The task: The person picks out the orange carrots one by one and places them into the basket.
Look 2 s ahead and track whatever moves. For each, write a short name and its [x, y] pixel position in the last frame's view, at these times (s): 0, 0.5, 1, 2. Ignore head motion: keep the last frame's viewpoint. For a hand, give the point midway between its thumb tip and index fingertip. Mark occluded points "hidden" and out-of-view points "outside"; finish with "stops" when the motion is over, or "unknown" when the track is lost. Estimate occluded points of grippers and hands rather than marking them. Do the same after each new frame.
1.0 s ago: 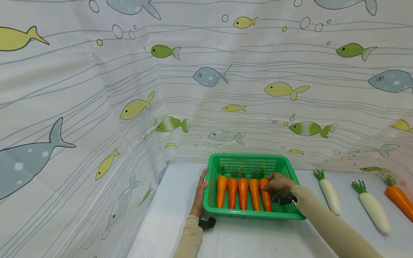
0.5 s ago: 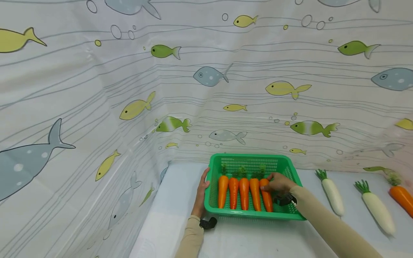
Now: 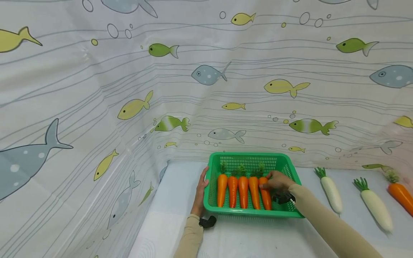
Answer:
right hand: [261, 184] [261, 184] [260, 182] [262, 175]

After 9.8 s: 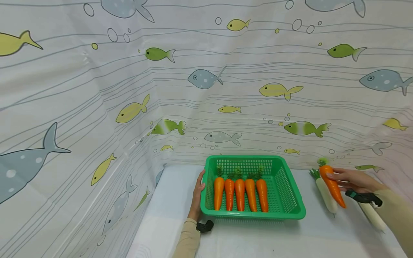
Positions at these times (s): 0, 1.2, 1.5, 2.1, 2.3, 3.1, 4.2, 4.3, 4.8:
orange carrot with green top: [332, 185] [301, 183] [297, 180] [288, 181] [285, 183] [275, 187] [272, 193] stops
right hand: [327, 174] [296, 171] [293, 169] [283, 168] [280, 170] [271, 174] [269, 182] stops

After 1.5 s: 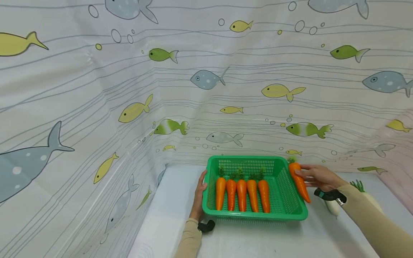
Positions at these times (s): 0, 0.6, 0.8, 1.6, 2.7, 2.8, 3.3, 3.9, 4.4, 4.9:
orange carrot with green top: [299, 181] [290, 181] [286, 183] [277, 187] [274, 194] stops
right hand: [295, 170] [285, 169] [282, 171] [273, 175] [271, 183] stops

